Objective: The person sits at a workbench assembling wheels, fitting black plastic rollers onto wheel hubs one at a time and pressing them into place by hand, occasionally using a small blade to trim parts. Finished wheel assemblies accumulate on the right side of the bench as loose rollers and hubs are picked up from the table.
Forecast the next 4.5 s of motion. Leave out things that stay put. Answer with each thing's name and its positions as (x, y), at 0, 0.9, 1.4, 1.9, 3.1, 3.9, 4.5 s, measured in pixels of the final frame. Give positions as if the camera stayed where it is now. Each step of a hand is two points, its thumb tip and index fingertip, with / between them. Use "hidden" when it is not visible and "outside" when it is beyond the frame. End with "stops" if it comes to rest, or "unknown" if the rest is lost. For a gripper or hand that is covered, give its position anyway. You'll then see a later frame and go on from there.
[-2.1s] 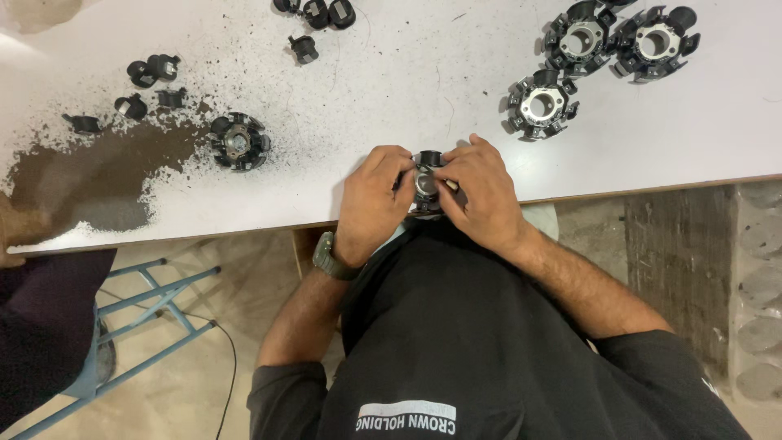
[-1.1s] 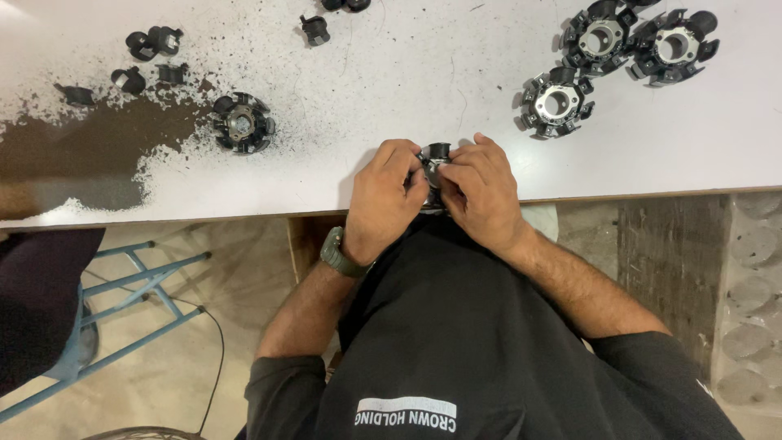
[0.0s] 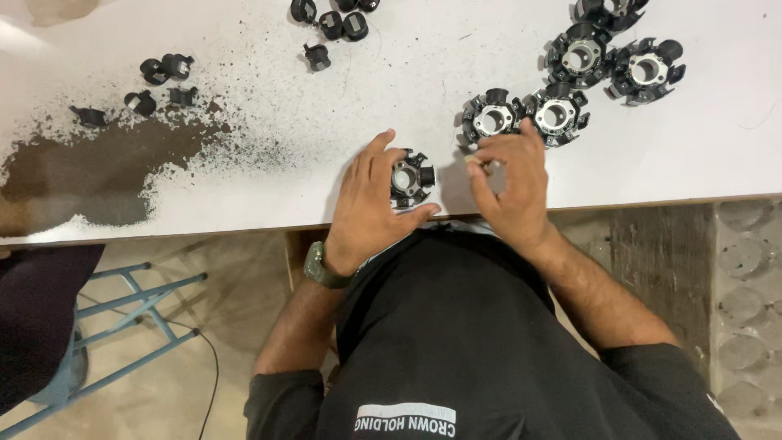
black wheel hub with metal centre: (404, 178) (394, 187) (391, 189) (392, 191) (391, 189) (396, 193) (394, 195)
small blade with taped handle: (474, 160) (425, 191) (416, 190) (419, 191) (418, 184) (415, 195) (410, 199)
left hand: (431, 211)/(399, 154) (396, 189)/(388, 177) (394, 195)/(391, 185) (392, 188)/(386, 192) (381, 190)/(373, 168) (382, 183)/(381, 175) (376, 196)/(375, 185)
right hand: (472, 164)/(481, 155) (423, 194)/(422, 184) (413, 194)/(410, 182) (412, 194)/(412, 183) (412, 184)/(413, 174) (412, 199)/(409, 188) (407, 201)/(403, 191)

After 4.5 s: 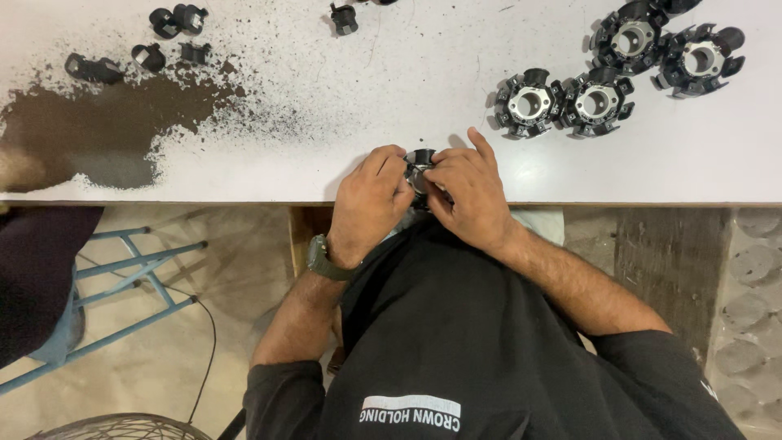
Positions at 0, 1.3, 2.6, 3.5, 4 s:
black wheel hub with metal centre: (420, 180) (569, 74) outside hidden hidden
black wheel hub with metal centre: (700, 60) (736, 51) hidden hidden hidden
black wheel hub with metal centre: hidden hidden hidden (92, 123) (415, 151)
small blade with taped handle: (435, 185) (529, 162) (529, 162) (570, 133) (542, 135)
left hand: (399, 178)/(400, 168) (566, 126)/(597, 31) (746, 24)/outside (127, 110)/(68, 91) (388, 178)/(403, 163)
right hand: (430, 186)/(429, 176) (660, 91)/(708, 71) outside (565, 145)/(576, 135) (556, 141)/(556, 135)

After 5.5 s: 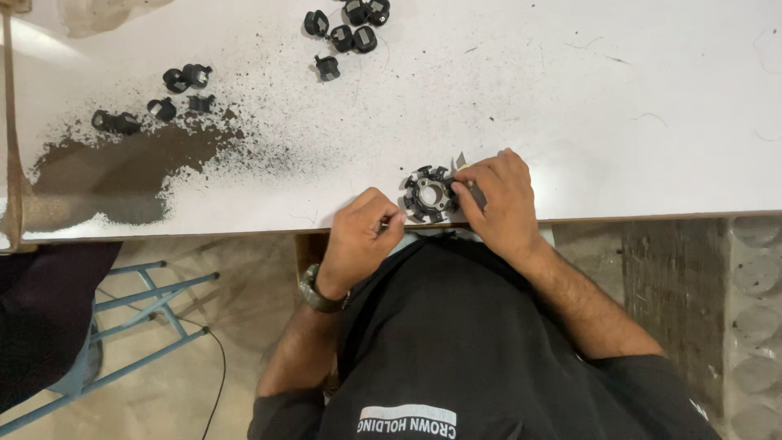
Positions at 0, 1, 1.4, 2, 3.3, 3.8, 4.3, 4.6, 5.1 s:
black wheel hub with metal centre: (430, 194) (438, 201) (436, 203) (435, 203) (436, 202) (439, 202) (439, 203) (439, 204) (489, 179)
small blade with taped handle: (461, 164) (468, 187) (462, 202) (460, 207) (467, 200) (464, 205) (460, 205) (455, 205) (508, 176)
left hand: (402, 216)/(396, 218) (436, 202)/(433, 192) (435, 202)/(433, 189) (442, 204)/(441, 194) (427, 188)/(427, 176) (428, 190)/(429, 180) (424, 197)/(423, 192) (423, 199)/(422, 192) (284, 154)/(253, 138)
right hand: (458, 187)/(461, 178) (473, 199)/(474, 186) (459, 208)/(463, 196) (454, 207)/(456, 196) (460, 199)/(462, 189) (455, 205)/(461, 196) (454, 207)/(458, 199) (449, 206)/(450, 198) (499, 173)/(505, 168)

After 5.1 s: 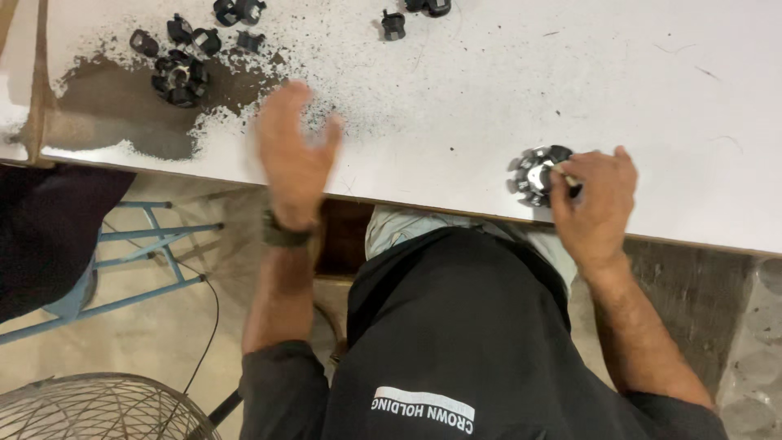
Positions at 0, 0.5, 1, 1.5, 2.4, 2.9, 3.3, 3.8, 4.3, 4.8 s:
black wheel hub with metal centre: (542, 176) (618, 141) (650, 129) (668, 118) stops
black wheel hub with metal centre: (180, 78) (243, 90) (476, 176) (477, 177) (474, 177) (472, 181) (475, 180) (478, 185) stops
small blade with taped handle: (566, 176) (636, 137) (648, 135) (502, 189) (499, 186) (489, 177) (505, 185) (503, 181) (492, 194) (480, 180)
left hand: (336, 110)/(308, 87) (279, 118)/(201, 27) (488, 213)/(489, 121) (476, 178)/(477, 165) (474, 176)/(471, 174) (471, 179)/(466, 178) (466, 168)/(467, 154) (467, 174)/(470, 163) (462, 176)/(464, 166) (458, 183)/(457, 176)
right hand: (555, 172)/(565, 167) (632, 152)/(642, 145) (637, 136)/(656, 128) (496, 190)/(504, 178) (493, 189)/(498, 177) (489, 191)/(490, 179) (494, 185)/(502, 174) (494, 183)/(501, 171) (483, 195)/(487, 182) (480, 191)/(481, 184)

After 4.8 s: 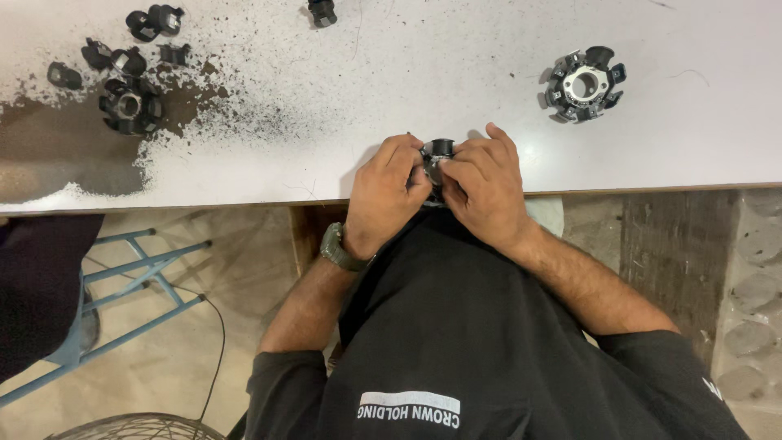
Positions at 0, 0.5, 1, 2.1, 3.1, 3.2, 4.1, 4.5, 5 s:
black wheel hub with metal centre: (436, 171) (530, 134) (583, 99) (587, 81) stops
black wheel hub with metal centre: (129, 105) (120, 105) (267, 121) (427, 154) stops
small blade with taped handle: (442, 161) (564, 119) (598, 96) (455, 157) (459, 159) (468, 154) (452, 161) (450, 158) (439, 149)
left hand: (420, 169)/(417, 161) (153, 82)/(30, 60) (311, 145)/(238, 57) (429, 161)/(428, 152) (421, 153)/(413, 142) (420, 153)/(409, 135) (416, 144)/(415, 137) (417, 147)/(414, 138) (410, 156)/(407, 148)
right hand: (445, 172)/(444, 165) (559, 124)/(566, 122) (592, 102)/(604, 97) (448, 162)/(450, 149) (450, 161)/(454, 147) (458, 154)/(464, 143) (442, 163)/(446, 151) (442, 159)/(445, 147) (441, 160)/(439, 150)

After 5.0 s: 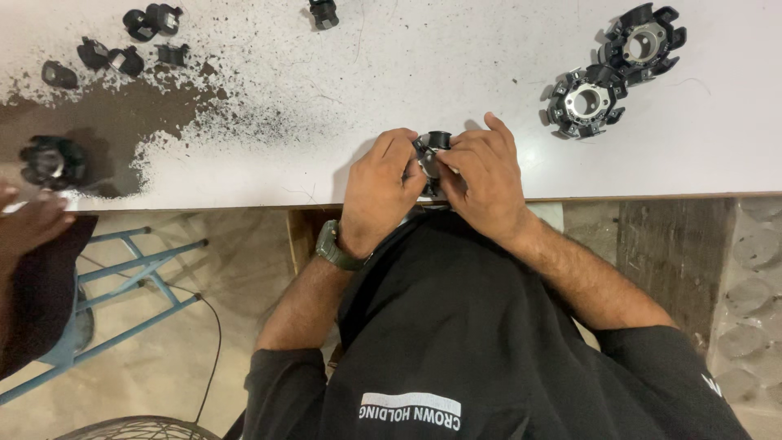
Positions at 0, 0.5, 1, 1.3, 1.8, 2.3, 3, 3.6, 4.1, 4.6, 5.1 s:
black wheel hub with metal centre: (433, 164) (528, 140) (574, 117) stops
black wheel hub with metal centre: (51, 161) (51, 161) (309, 136) (406, 169) (425, 173) (427, 177) (424, 176) (426, 176) (433, 183) (431, 182) (476, 156)
small blade with taped handle: (441, 154) (548, 134) (593, 106) (570, 122) (457, 182) (455, 183) (444, 171) (460, 173) (454, 184) (453, 183) (498, 146)
left hand: (412, 161)/(409, 153) (236, 101)/(152, 72) (353, 161)/(277, 76) (437, 193)/(406, 114) (425, 176)/(420, 165) (432, 182)/(429, 171) (428, 173)/(422, 172) (414, 165)/(412, 158) (418, 167)/(417, 156) (410, 173)/(408, 169) (405, 198)/(404, 193)
right hand: (443, 165)/(441, 156) (541, 130)/(549, 128) (590, 114)/(599, 111) (562, 122)/(575, 119) (450, 184)/(453, 171) (446, 182)/(450, 172) (446, 179)/(445, 171) (453, 171)/(455, 163) (444, 183)/(447, 172) (445, 183)/(446, 173) (495, 148)/(497, 139)

